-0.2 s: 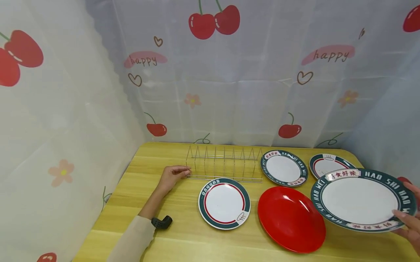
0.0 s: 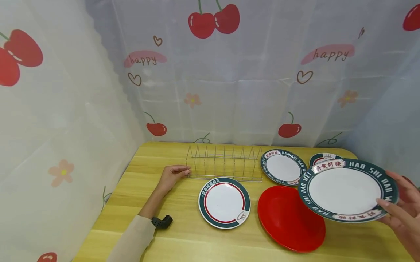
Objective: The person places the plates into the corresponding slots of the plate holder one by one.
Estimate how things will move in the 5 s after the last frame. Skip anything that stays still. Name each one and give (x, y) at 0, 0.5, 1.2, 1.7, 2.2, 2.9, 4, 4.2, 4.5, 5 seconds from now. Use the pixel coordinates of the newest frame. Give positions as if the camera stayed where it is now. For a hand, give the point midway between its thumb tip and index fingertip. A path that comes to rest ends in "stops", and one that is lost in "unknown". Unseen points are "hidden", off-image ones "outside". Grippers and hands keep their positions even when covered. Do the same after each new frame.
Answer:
large white plate with green lettered rim: (348, 191) (309, 176) (266, 163) (247, 154) (232, 149) (212, 145) (202, 152) stops
right hand: (382, 185) (340, 168) (291, 151) (268, 140) (249, 133) (221, 129) (198, 136) (199, 136) (202, 136) (230, 142)

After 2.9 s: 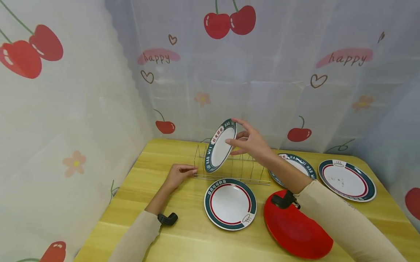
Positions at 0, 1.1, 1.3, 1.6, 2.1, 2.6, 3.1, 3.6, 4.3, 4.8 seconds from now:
large white plate with green lettered rim: (220, 146) (210, 152) stops
right hand: (231, 130) (208, 135) (208, 135) (211, 136) (240, 143) (288, 146) (331, 146) (363, 160) (388, 187) (378, 192)

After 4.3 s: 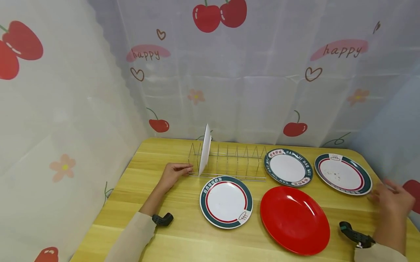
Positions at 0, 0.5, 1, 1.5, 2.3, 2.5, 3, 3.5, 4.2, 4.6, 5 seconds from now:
speckled green-rimmed plate with red ring: (343, 174) (343, 174) (344, 175) (343, 173) (347, 168) (349, 165) (346, 157) (334, 150) (315, 148) (299, 149) (282, 152)
right hand: (383, 181) (373, 185) (368, 180) (365, 174) (372, 167) (374, 164) (373, 153) (362, 145) (342, 141) (326, 141) (307, 142)

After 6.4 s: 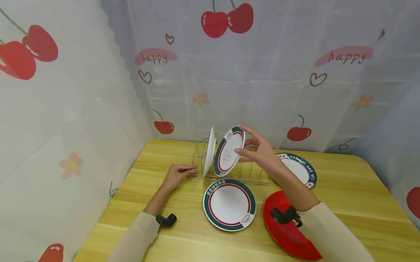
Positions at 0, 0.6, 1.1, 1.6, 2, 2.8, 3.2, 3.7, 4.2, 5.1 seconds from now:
speckled green-rimmed plate with red ring: (229, 151) (219, 153) stops
red plate: (291, 227) (291, 227) (291, 227) (291, 227) (291, 227) (291, 227) (291, 227) (291, 227) (310, 233) (302, 228)
right hand: (239, 139) (223, 139) (220, 143) (225, 145) (243, 160) (299, 183) (319, 191) (322, 198) (317, 207) (312, 207)

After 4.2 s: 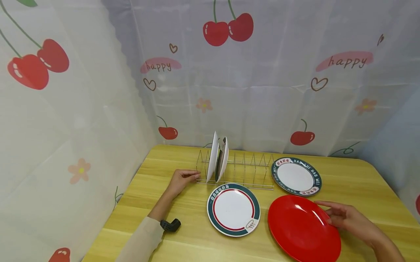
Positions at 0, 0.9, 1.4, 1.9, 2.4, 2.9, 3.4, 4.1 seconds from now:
red plate: (304, 229) (295, 224) (296, 222) (296, 206) (292, 183) (274, 165) (255, 156) (241, 152)
right hand: (321, 212) (317, 211) (320, 207) (327, 194) (324, 174) (300, 155) (273, 145) (251, 142)

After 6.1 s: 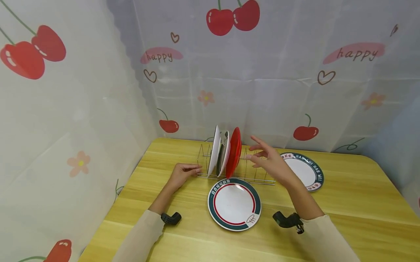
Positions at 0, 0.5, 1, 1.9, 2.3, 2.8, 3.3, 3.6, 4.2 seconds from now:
small white plate with green lettered rim: (300, 172) (300, 172) (300, 172) (300, 172) (301, 171) (298, 169) (301, 164) (307, 154) (309, 139)
right hand: (250, 146) (284, 143) (306, 147) (323, 163) (324, 171) (318, 167) (324, 159) (333, 149) (339, 140)

